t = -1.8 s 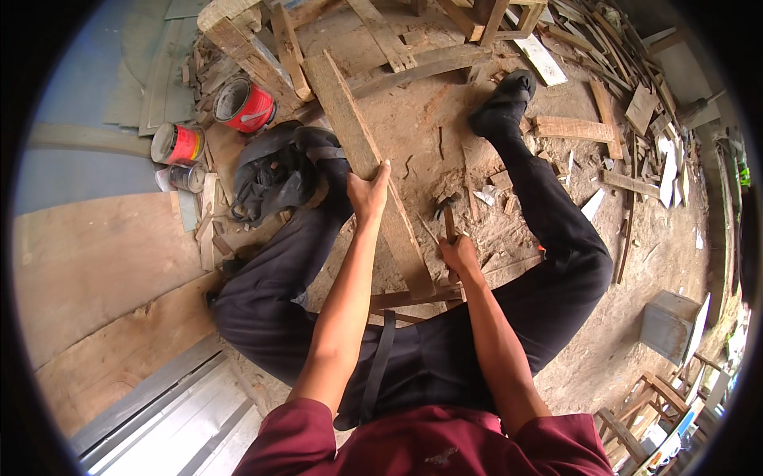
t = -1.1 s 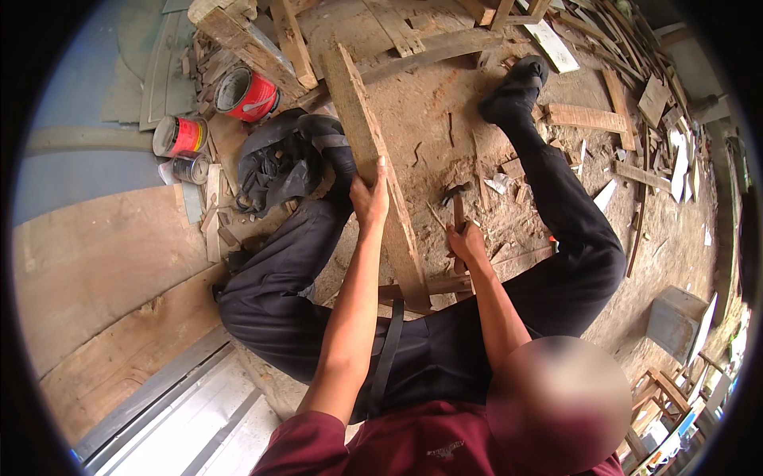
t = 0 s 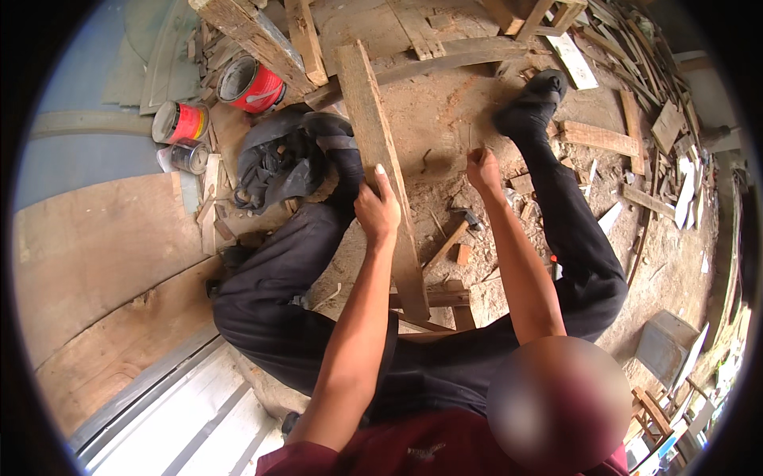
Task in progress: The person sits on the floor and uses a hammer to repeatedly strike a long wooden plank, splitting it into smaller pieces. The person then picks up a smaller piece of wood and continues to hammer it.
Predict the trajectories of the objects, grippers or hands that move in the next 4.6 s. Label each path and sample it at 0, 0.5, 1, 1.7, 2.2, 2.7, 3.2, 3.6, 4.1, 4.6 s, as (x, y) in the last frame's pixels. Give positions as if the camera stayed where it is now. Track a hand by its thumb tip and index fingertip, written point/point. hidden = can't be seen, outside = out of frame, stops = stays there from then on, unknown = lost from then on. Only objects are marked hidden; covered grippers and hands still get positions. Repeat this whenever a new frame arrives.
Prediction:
long wooden plank: (384, 178) (392, 197) (392, 197) (392, 197) (388, 194) (378, 195) (391, 192) (394, 193) (392, 189) (416, 162)
claw hammer with wooden handle: (451, 242) (451, 242) (447, 238) (443, 236) (451, 230) (411, 248) (424, 243) (433, 243) (430, 239) (492, 209)
long rusty nail: (482, 144) (424, 229) (393, 181) (397, 183) (389, 185) (347, 185) (356, 201) (352, 211) (339, 205) hidden
left hand: (380, 167)/(373, 178) (417, 218)/(420, 204) (395, 188)/(399, 181) (397, 186)/(404, 185) (391, 186)/(397, 190) (355, 187)/(364, 189) (361, 209)/(360, 198) (362, 210)/(360, 211) (349, 207)/(349, 212) (377, 208)/(378, 157)
right hand: (467, 151)/(472, 155) (429, 237)/(425, 238) (443, 226)/(453, 232) (435, 230)/(447, 237) (437, 215)/(443, 226) (397, 236)/(399, 226) (394, 250)/(425, 241) (401, 242)/(428, 241) (401, 248)/(431, 242) (470, 242)/(499, 225)

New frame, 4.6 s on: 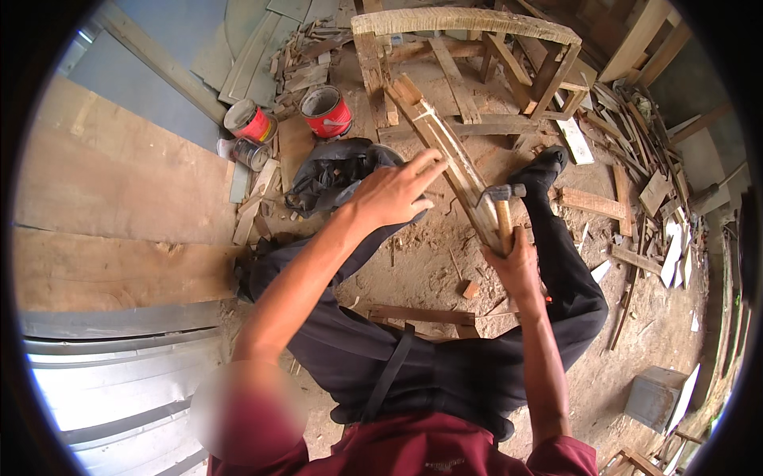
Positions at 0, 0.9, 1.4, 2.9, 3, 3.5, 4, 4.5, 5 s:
long wooden plank: (463, 176) (498, 224) (425, 209) (434, 211) stops
claw hammer with wooden handle: (505, 226) (564, 200) (491, 270) (485, 259) (484, 259) stops
left hand: (430, 203)/(440, 167) (468, 271)/(463, 263) (435, 233)/(429, 236) (443, 183)/(445, 186) (443, 184)/(445, 187) (440, 188)/(438, 192) (445, 187)/(445, 191) (445, 181)/(443, 184) (448, 181)/(447, 183)
right hand: (488, 250)/(510, 240) (562, 211)/(569, 190) (480, 268)/(485, 278) (478, 251)/(476, 265) stops

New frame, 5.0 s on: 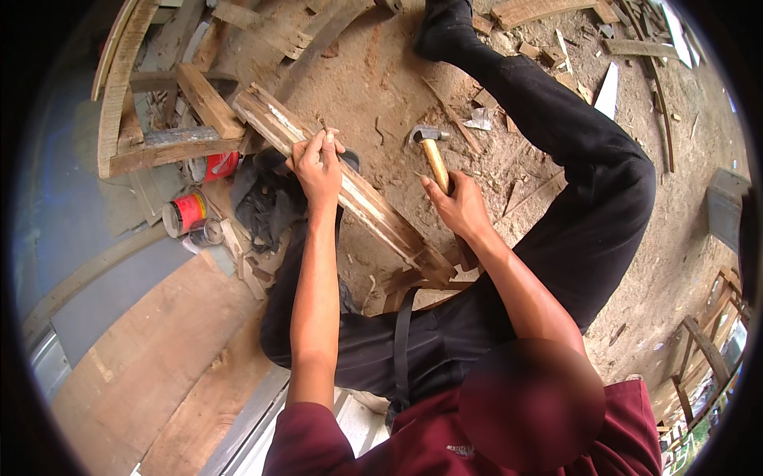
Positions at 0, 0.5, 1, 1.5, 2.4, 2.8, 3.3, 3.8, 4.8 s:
claw hammer with wooden handle: (442, 182) (408, 136) (370, 119) (364, 138) (364, 120) (368, 143) (372, 147) (371, 153) (384, 128)
long rusty nail: (325, 129) (329, 130) (333, 140) (328, 146) (330, 142) (333, 150) (339, 151) (339, 154) (339, 145)
left hand: (333, 137)/(338, 134) (337, 141)/(339, 141) (337, 147)/(341, 147) (334, 150)/(335, 150) (334, 150)/(335, 151) (336, 155)/(337, 156) (339, 154)/(340, 155) stops
right hand: (425, 181)/(440, 190) (401, 133)/(404, 161) (363, 116)/(384, 145) (349, 134)/(379, 155) (356, 124)/(379, 150) (357, 134)/(382, 158) (359, 133)/(388, 158) (355, 151)/(392, 175) (375, 116)/(398, 157)

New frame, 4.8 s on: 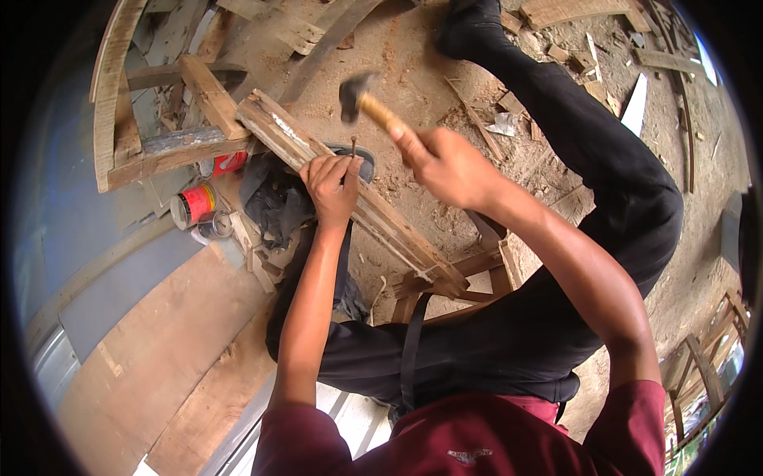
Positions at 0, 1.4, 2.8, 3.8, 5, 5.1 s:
claw hammer with wooden handle: (405, 139) (394, 142) (439, 155) (433, 169) (426, 200) (434, 198)
long rusty nail: (354, 148) (353, 157) hidden hidden (371, 173) (370, 171)
left hand: (358, 159)/(355, 158) (357, 164)/(352, 166) (299, 145)/(326, 164) (342, 133)/(354, 166) (370, 152)/(363, 161) (370, 151)/(364, 160)
right hand: (395, 127)/(418, 170) (379, 132)/(411, 177) (431, 148)/(443, 191) (425, 160)/(438, 201) (421, 204)/(435, 223) (421, 202)/(431, 222)

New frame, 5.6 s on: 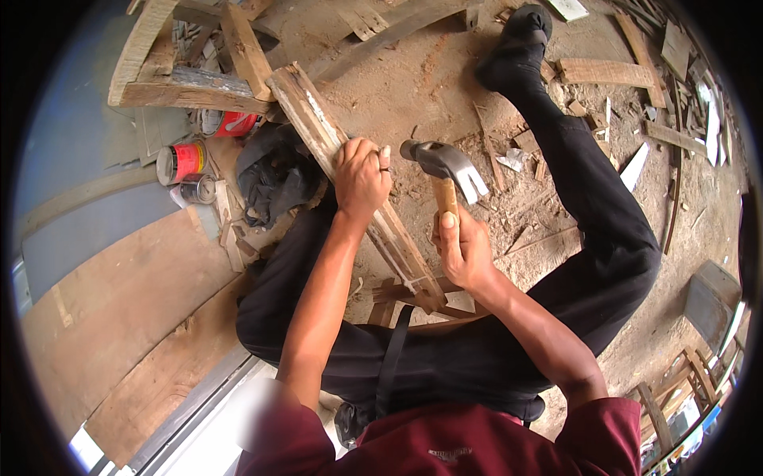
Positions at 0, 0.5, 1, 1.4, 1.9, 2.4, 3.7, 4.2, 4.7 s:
claw hammer with wooden handle: (448, 212) (446, 217) (441, 212) (440, 203) (450, 203) (441, 192) (417, 195) (420, 185) (432, 196)
long rusty nail: (384, 169) (382, 170) (379, 167) (377, 171) (374, 176) hidden (369, 167) (360, 164) (358, 172)
left hand: (390, 150)/(378, 159) (386, 151)/(377, 160) (380, 154)/(375, 154) (378, 158)/(375, 153) (391, 156)/(379, 160) (371, 172)/(372, 167) (371, 167)/(372, 161) (364, 170)/(362, 164) (323, 139)/(308, 147)
right hand: (438, 213)/(438, 229) (428, 212)/(434, 225) (426, 208)/(432, 222) (425, 205)/(430, 218) (444, 205)/(443, 217) (435, 190)/(436, 212) (412, 199)/(429, 217) (418, 191)/(429, 210) (428, 194)/(435, 217)

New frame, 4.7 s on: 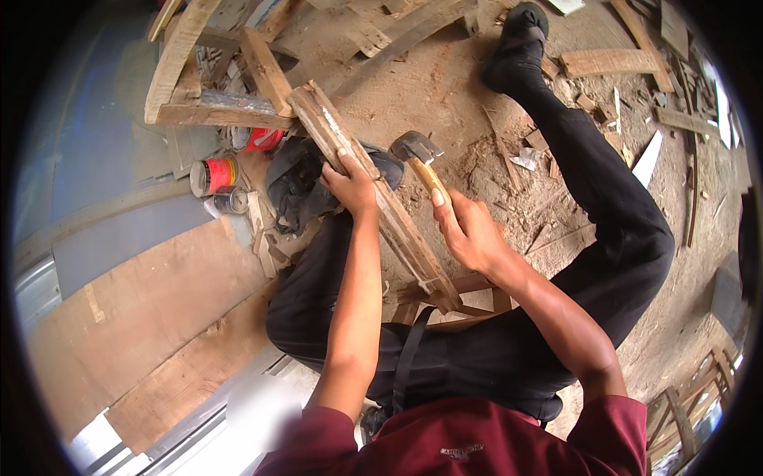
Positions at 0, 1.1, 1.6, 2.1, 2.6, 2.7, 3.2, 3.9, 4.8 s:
claw hammer with wooden handle: (440, 195) (452, 204) (438, 208) (454, 215) (456, 209) (470, 227) (465, 228) (447, 210) (459, 217)
long rusty nail: (378, 178) (386, 180) (385, 180) (393, 182) (392, 181) (393, 178) (391, 182) (390, 178) (368, 206)
left hand: (343, 150)/(330, 157) (344, 149)/(347, 166) (344, 148)/(350, 164) (346, 149)/(354, 165) (344, 147)/(354, 162) (344, 146)/(353, 162) (342, 147)/(353, 162) (342, 147)/(350, 152) (322, 155)/(358, 152)
right hand: (435, 193)/(446, 216) (444, 212)/(446, 232) (436, 211)/(444, 227) (442, 221)/(446, 228) (447, 223)/(451, 230) (450, 234)/(453, 234) (449, 242)/(450, 227) (449, 212)/(444, 238) (425, 232)/(451, 234)

